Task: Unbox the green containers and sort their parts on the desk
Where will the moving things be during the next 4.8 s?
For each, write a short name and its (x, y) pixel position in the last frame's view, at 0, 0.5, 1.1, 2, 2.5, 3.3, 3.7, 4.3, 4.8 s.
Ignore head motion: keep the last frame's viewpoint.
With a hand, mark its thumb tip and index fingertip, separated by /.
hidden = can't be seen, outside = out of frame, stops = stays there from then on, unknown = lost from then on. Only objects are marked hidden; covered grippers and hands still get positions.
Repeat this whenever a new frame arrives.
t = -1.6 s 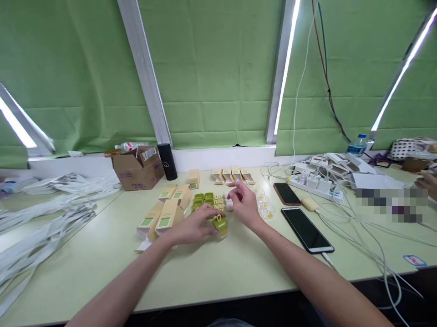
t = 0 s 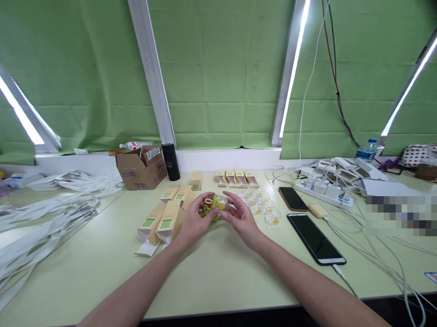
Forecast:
green container with ring: (213, 203) (218, 211) (211, 206) (201, 198) (202, 198) (210, 205) (217, 205) (213, 209) (213, 206)
clear plastic cap with yellow dot: (222, 204) (229, 208) (228, 207) (264, 212) (261, 216) (260, 220) stops
pale pink roller insert: hidden hidden hidden (206, 196) (207, 198) (213, 205) (221, 204) (217, 207) (214, 207)
left hand: (220, 208)/(215, 196) (216, 217)/(222, 211) (208, 206)/(205, 208) (202, 198)/(200, 194) (203, 198)/(201, 195) (212, 205)/(207, 205) (214, 206)/(211, 197) (215, 214)/(220, 203) (216, 209)/(215, 201)
right hand: (222, 214)/(225, 194) (224, 218)/(224, 201) (226, 213)/(227, 198) (264, 217)/(259, 205) (270, 221)/(260, 206) (217, 214)/(213, 198) (220, 214)/(223, 200) (220, 214)/(219, 195) (220, 211)/(218, 198)

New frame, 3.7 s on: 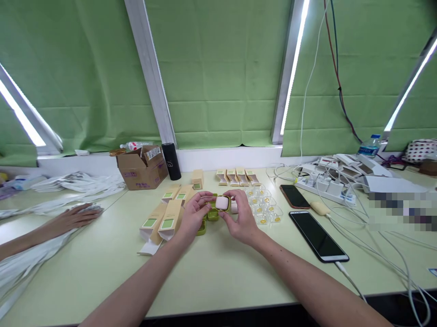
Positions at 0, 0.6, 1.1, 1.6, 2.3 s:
left hand: (215, 205)/(212, 196) (216, 212)/(221, 201) (217, 208)/(217, 200) (218, 210)/(223, 199) (218, 211)/(227, 203)

